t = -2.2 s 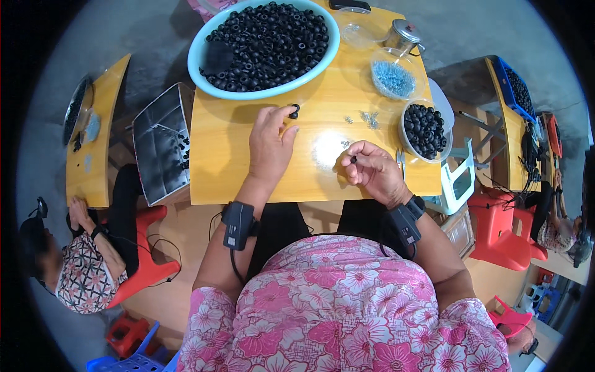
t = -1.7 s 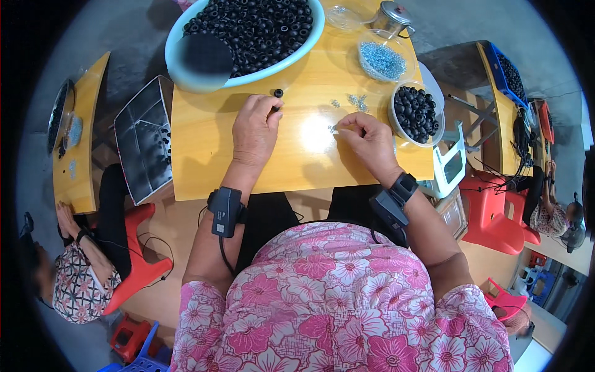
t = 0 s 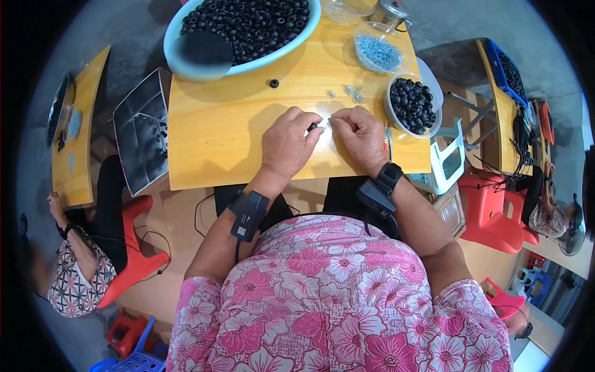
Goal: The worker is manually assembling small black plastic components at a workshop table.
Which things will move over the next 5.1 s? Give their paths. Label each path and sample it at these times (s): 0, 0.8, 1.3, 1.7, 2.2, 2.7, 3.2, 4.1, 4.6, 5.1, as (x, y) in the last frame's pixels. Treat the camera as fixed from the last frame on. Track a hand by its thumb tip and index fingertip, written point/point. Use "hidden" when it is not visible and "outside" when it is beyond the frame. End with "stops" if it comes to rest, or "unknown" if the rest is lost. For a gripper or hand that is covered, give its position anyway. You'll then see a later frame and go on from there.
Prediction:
black plastic ring housing: (312, 126) (315, 129) (315, 128) (313, 127) (307, 129) (293, 135) stops
tiny metal spring: (328, 122) (327, 126) (326, 125) (327, 123) (333, 119) (300, 132) hidden hidden hidden hidden
left hand: (321, 131)/(317, 124) (320, 132)/(319, 127) (321, 132)/(318, 126) (320, 131)/(315, 125) (308, 136)/(307, 126) (289, 140)/(290, 129) (291, 136)/(294, 126) (286, 136)/(287, 127) stops
right hand: (338, 122)/(338, 120) (338, 130)/(338, 128) (337, 128)/(335, 126) (337, 123)/(338, 122) (339, 122)/(340, 119) (310, 132)/(312, 130) (304, 134)/(302, 129) (317, 120)/(309, 124) (325, 117)/(307, 121) (321, 119)/(305, 119)

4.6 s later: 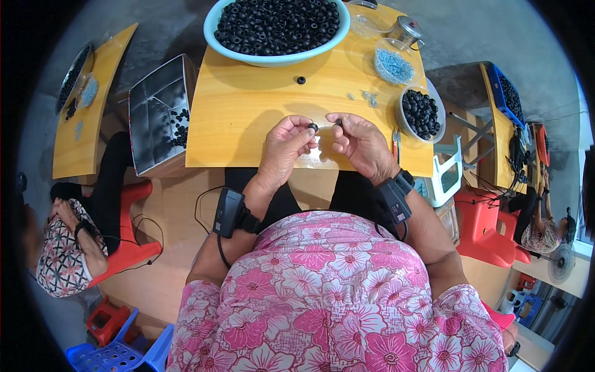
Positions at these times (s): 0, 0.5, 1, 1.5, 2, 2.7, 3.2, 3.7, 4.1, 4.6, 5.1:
small black plastic plunger: (338, 122) (335, 122) (337, 120) (328, 123) (323, 124) (321, 125) (320, 128) (320, 130) (322, 134) (323, 136) hidden
left hand: (309, 131)/(309, 123) (310, 132)/(310, 125) (311, 133)/(311, 124) (311, 134)/(311, 125) (312, 136)/(312, 126) (312, 135)/(313, 126) (312, 136)/(311, 128) (312, 137)/(310, 129) (314, 140)/(311, 131) stops
right hand: (347, 117)/(330, 119) (343, 118)/(328, 117) (343, 116)/(330, 115) (336, 121)/(325, 117) (328, 124)/(320, 118) (327, 128)/(319, 121) (326, 130)/(318, 125) (325, 130)/(317, 127) (326, 131)/(317, 130) (328, 132)/(319, 131) (325, 134)/(323, 133)

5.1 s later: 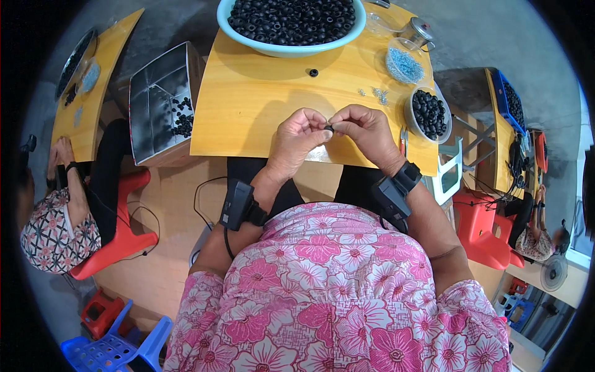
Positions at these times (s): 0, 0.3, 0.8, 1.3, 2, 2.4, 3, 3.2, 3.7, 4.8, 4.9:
right hand: (335, 126)/(333, 125) (334, 127)/(333, 125) (336, 125)/(331, 124) (337, 122)/(331, 124) (335, 125)/(330, 123) (337, 122)/(330, 123) (338, 124)/(324, 121) (339, 125)/(326, 119) (333, 126)/(322, 129) (326, 137)/(320, 127) (326, 137)/(321, 127)

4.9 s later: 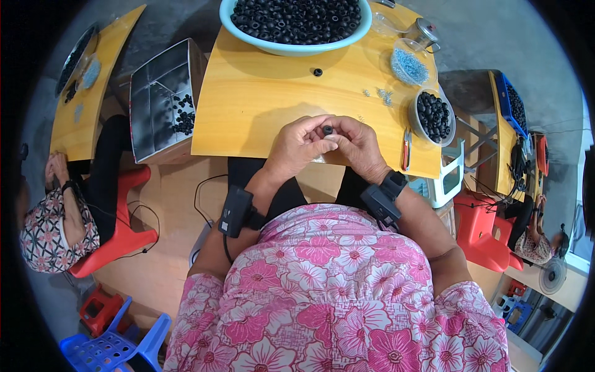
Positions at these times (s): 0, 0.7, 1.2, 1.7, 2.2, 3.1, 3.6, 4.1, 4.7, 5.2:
black plastic ring housing: (327, 130) (327, 133) (333, 133) (333, 139) (335, 141) (328, 135) (337, 123) (443, 117) hidden hidden
left hand: (334, 144)/(334, 122) (331, 146)/(333, 122) (331, 139)/(332, 130) (330, 144)/(334, 137) (330, 144)/(337, 137) (333, 145)/(336, 125) (326, 139)/(327, 115) (326, 140)/(332, 121) (327, 144)/(335, 125) (327, 148)/(337, 131)
right hand: (330, 139)/(324, 128) (330, 138)/(325, 132) (344, 126)/(332, 134) (343, 132)/(334, 142) (344, 137)/(333, 144) (332, 141)/(325, 130) (339, 130)/(339, 125) (440, 118)/(448, 117) (386, 61)/(385, 53) (369, 35)/(365, 32)

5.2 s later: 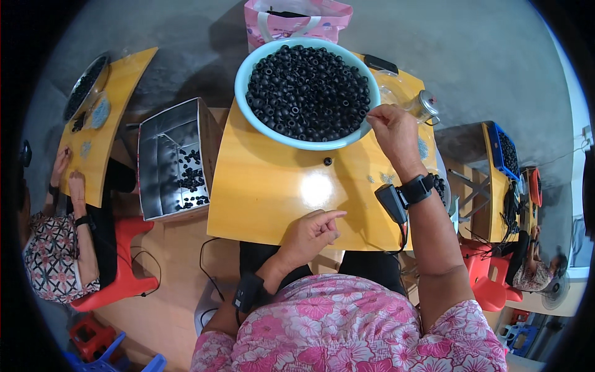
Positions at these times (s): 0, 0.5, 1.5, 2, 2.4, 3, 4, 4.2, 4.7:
black plastic ring housing: (327, 161) (327, 161) (327, 161) (327, 161) (327, 161) (328, 160) hidden hidden (332, 210)
left hand: (333, 232)/(341, 215) (334, 236)/(343, 216) (336, 235)/(344, 218) (336, 235)/(344, 218) (333, 233)/(343, 215) (321, 175)/(328, 155) (327, 209)/(329, 205) (327, 209)/(332, 204) (334, 214)/(335, 205)
right hand: (375, 120)/(371, 115) (366, 112)/(366, 109) (298, 114)/(291, 105) (296, 111)/(289, 106) (302, 107)/(297, 101) (384, 188)/(376, 182) (371, 204)/(368, 205) (366, 205)/(367, 201) (366, 200)/(364, 200)

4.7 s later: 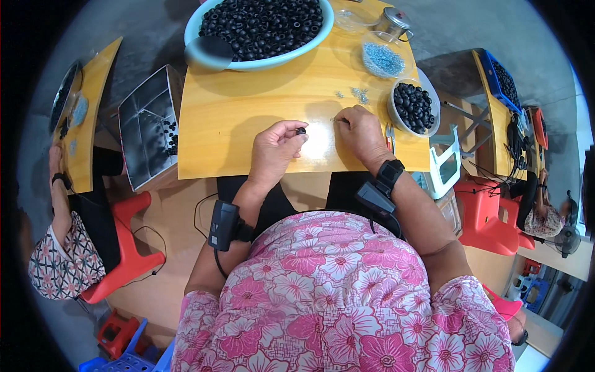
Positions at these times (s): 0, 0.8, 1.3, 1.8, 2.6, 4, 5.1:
right hand: (342, 121)/(341, 121) (322, 136)/(319, 128) (316, 125)/(311, 118) (323, 125)/(315, 122) (327, 120)/(319, 120) (318, 127)/(308, 122) (318, 122)/(309, 120)

